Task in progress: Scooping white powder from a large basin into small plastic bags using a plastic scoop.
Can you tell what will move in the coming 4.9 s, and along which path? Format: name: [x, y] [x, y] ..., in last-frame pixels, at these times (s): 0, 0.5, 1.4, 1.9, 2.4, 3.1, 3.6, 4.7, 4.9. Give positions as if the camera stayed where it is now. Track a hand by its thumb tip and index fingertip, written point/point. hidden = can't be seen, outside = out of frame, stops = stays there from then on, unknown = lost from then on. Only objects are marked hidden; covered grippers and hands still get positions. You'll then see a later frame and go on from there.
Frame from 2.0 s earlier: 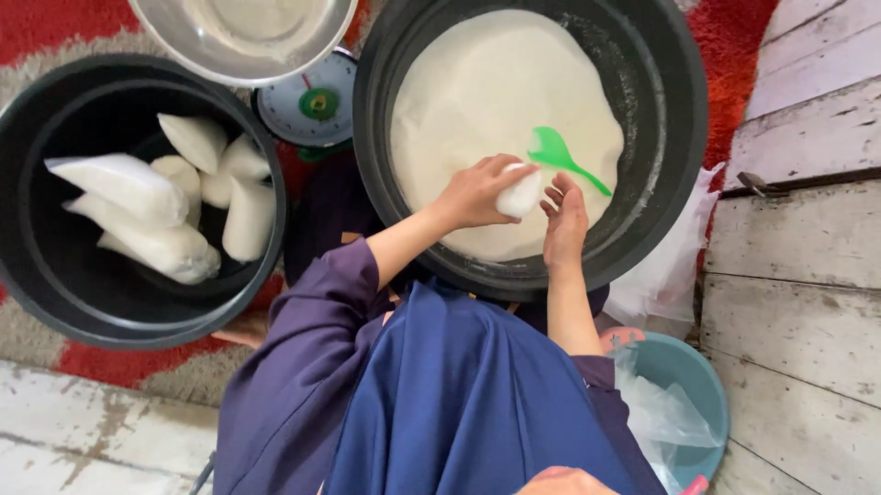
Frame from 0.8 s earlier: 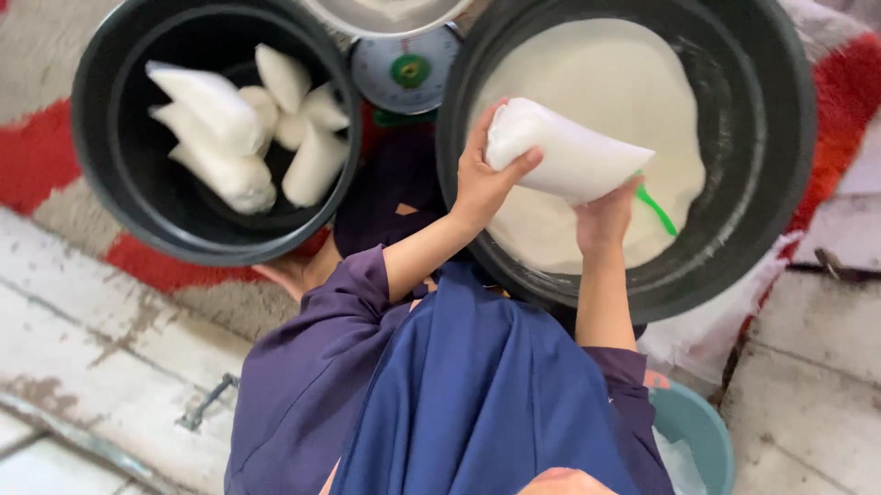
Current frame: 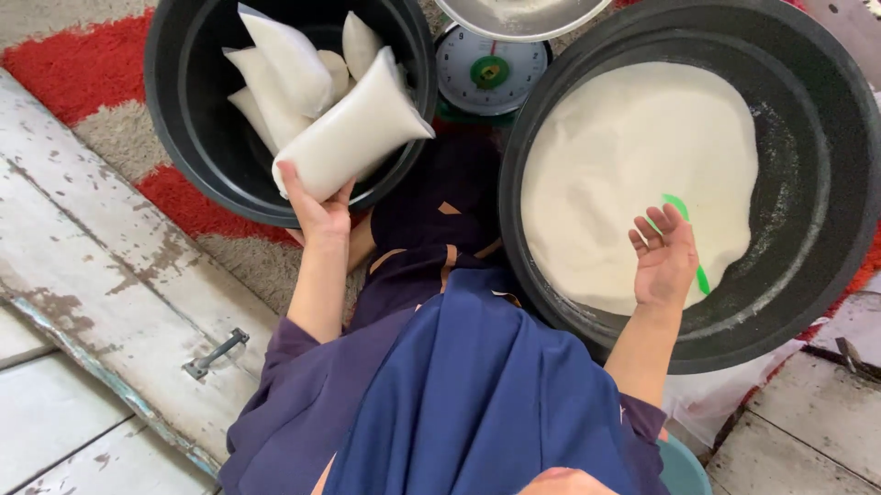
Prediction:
filled bag of white powder: [352, 132] [358, 137] [358, 154] stops
green plastic scoop: [676, 210] [676, 210] [676, 210] [676, 210] [676, 210] [676, 210] [676, 210] [736, 114] [684, 108]
clear plastic bag: hidden hidden [763, 391] outside [691, 236] [688, 251] [680, 256] [625, 220] [628, 214]
left hand: [277, 155]/[299, 161] [328, 142]/[268, 157] [631, 214]/[653, 196] [650, 248]/[672, 237] [704, 201]/[692, 184] [678, 283]/[694, 259] [664, 236]/[665, 227] [593, 201]/[623, 209] [600, 202]/[627, 197]
right hand: [689, 225]/[673, 208] [794, 291]/[789, 276] [723, 395]/[713, 392] [848, 459]/[850, 427] [688, 305]/[688, 305] [703, 262]/[689, 266] [712, 274]/[713, 276] [749, 154]/[757, 135] [692, 141]/[691, 131]

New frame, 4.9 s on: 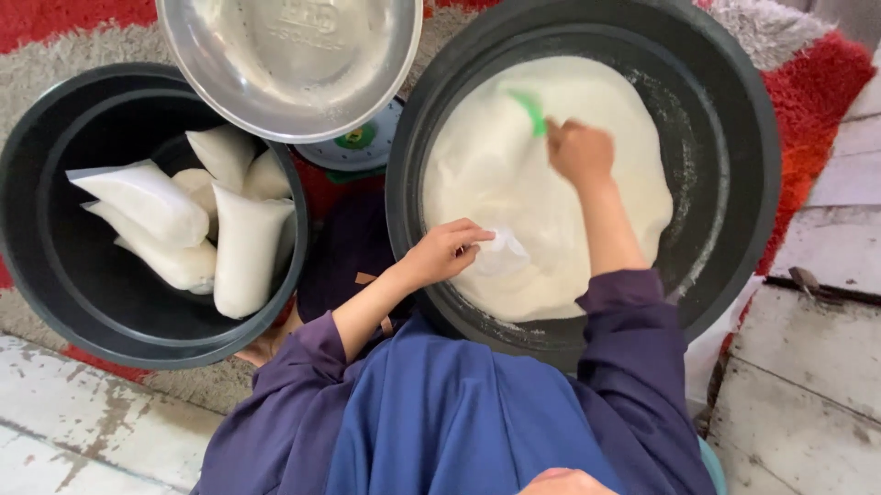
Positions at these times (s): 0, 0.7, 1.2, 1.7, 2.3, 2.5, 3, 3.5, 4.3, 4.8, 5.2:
green plastic scoop: [530, 111] [554, 192] [574, 247] [563, 248] [580, 243] [595, 206] [497, 161] [570, 200] [563, 239] [569, 223] [563, 167]
clear plastic bag: [501, 252] [527, 239] [548, 256] [540, 248] [532, 236] [528, 239] [529, 233] [535, 233] [534, 241] [527, 240] [520, 233]
left hand: [473, 248]/[492, 237] [498, 238]/[510, 211] [520, 247]/[537, 207] [514, 247]/[538, 205] [489, 244]/[526, 225] [490, 240]/[522, 213] [500, 241]/[524, 212] [508, 239]/[519, 205] [517, 242]/[520, 202] [501, 233]/[513, 206] [489, 243]/[514, 208]
right hand: [553, 136]/[549, 126] [595, 221]/[590, 213] [626, 266]/[618, 260] [596, 255]/[597, 265] [624, 268]/[622, 259] [628, 237]/[627, 225] [532, 187]/[528, 182] [602, 237]/[596, 225] [588, 280]/[591, 261] [585, 265]/[590, 245] [572, 193]/[574, 191]

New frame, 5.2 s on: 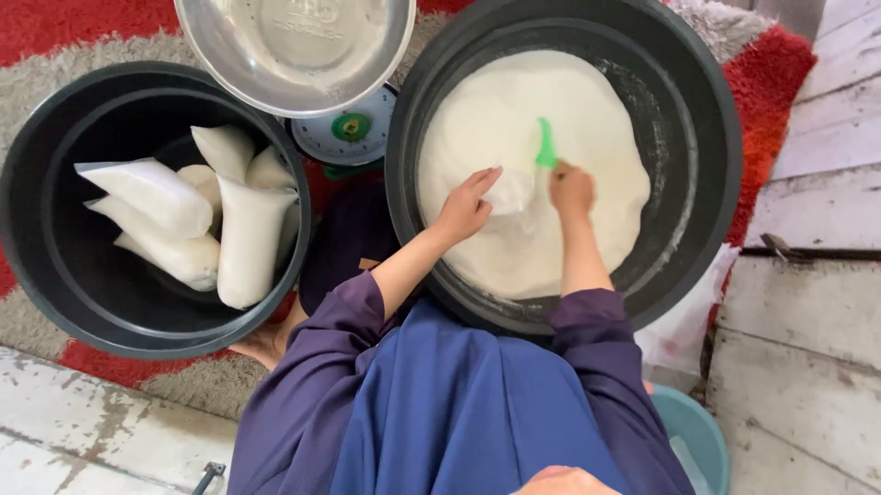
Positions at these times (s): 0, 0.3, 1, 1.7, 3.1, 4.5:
green plastic scoop: [545, 144] [499, 140] [541, 170] [541, 178] [508, 144] [548, 181]
right hand: [555, 170]/[557, 169] [527, 170]/[524, 163] [567, 216]/[570, 198] [561, 223]/[563, 205] [536, 179]/[532, 173] [569, 229]/[572, 211]

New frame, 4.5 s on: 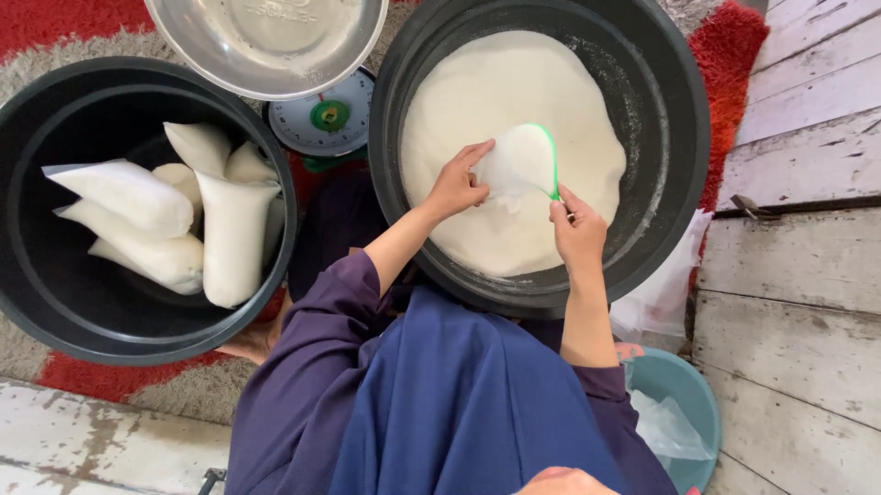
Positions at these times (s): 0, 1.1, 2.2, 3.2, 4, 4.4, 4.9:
green plastic scoop: [533, 158] [542, 146] [541, 149] [530, 162] [527, 128] [506, 120] [529, 151]
right hand: [556, 205]/[558, 187] [561, 190]/[565, 168] [567, 195]/[565, 179] [553, 210]/[554, 191] [535, 154]/[542, 158] [530, 159]/[525, 147] [553, 200]/[555, 181]

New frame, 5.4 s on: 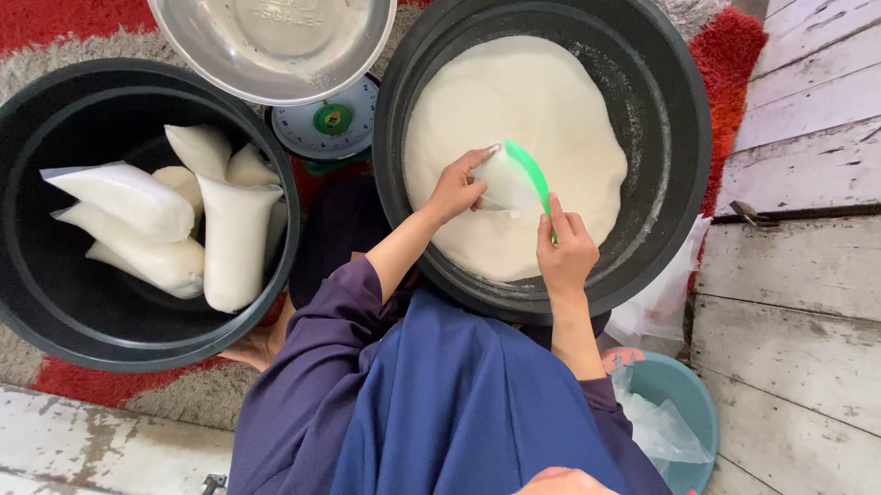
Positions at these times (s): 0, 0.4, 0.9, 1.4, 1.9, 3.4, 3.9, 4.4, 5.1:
green plastic scoop: [526, 168] [538, 152] [600, 90] [583, 121] [517, 128] [627, 168] [619, 172] [575, 155] [530, 125]
clear plastic bag: [502, 184] [499, 181] [525, 175] [540, 190] [523, 191] [586, 182] [580, 180] [550, 183] [556, 191]
left hand: [478, 187]/[495, 150] [478, 187]/[496, 151] [496, 180]/[523, 132] [511, 201]/[537, 196] [508, 218]/[543, 190] [564, 203]/[572, 141] [561, 199]/[570, 135] [518, 208]/[544, 142] [521, 214]/[549, 150]
right hand: [549, 214]/[550, 193] [518, 199]/[530, 193] [568, 161]/[573, 181] [576, 178]/[577, 169] [536, 155]/[532, 156] [674, 219]/[660, 203] [656, 223]/[652, 202] [597, 187]/[598, 176] [566, 162]/[560, 151]

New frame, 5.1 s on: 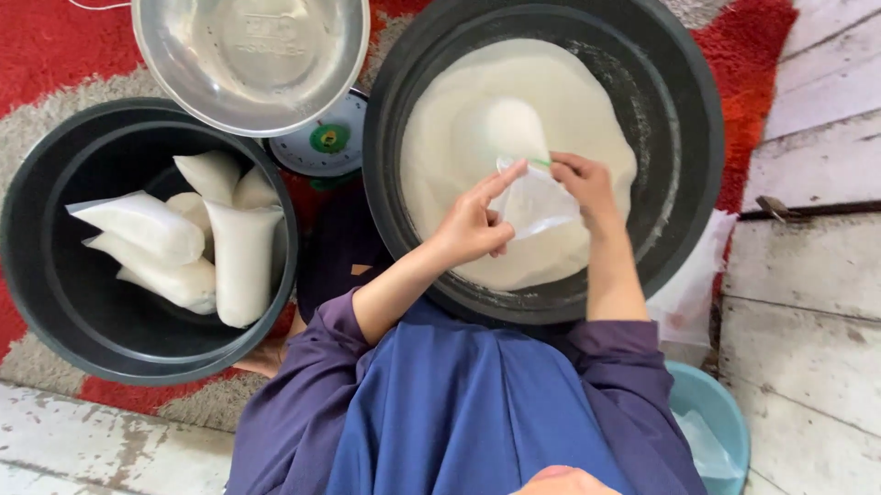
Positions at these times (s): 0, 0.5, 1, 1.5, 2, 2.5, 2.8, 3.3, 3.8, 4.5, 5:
green plastic scoop: [518, 133] [609, 159] [598, 189] [589, 177] [535, 158] [519, 133] [589, 142] [578, 175] [563, 172] [550, 106] [500, 140]
clear plastic bag: [533, 202] [565, 189] [563, 200] [538, 189] [492, 193] [514, 192] [539, 184] [540, 190] [535, 184] [516, 207] [515, 203]
left hand: [499, 226]/[523, 161] [541, 214]/[550, 144] [545, 220]/[558, 151] [510, 214]/[526, 142] [463, 216]/[474, 144] [485, 218]/[500, 145] [510, 212]/[526, 142] [518, 213]/[529, 141] [509, 212]/[523, 139] [489, 236]/[506, 162] [488, 230]/[503, 157]
right hand: [557, 169]/[551, 159] [665, 206]/[655, 188] [659, 219]/[647, 203] [654, 213]/[644, 191] [552, 187]/[551, 182] [558, 171]/[556, 159] [645, 186]/[636, 166] [644, 206]/[636, 186] [627, 205]/[616, 190] [559, 142]/[561, 129] [534, 174]/[531, 164]

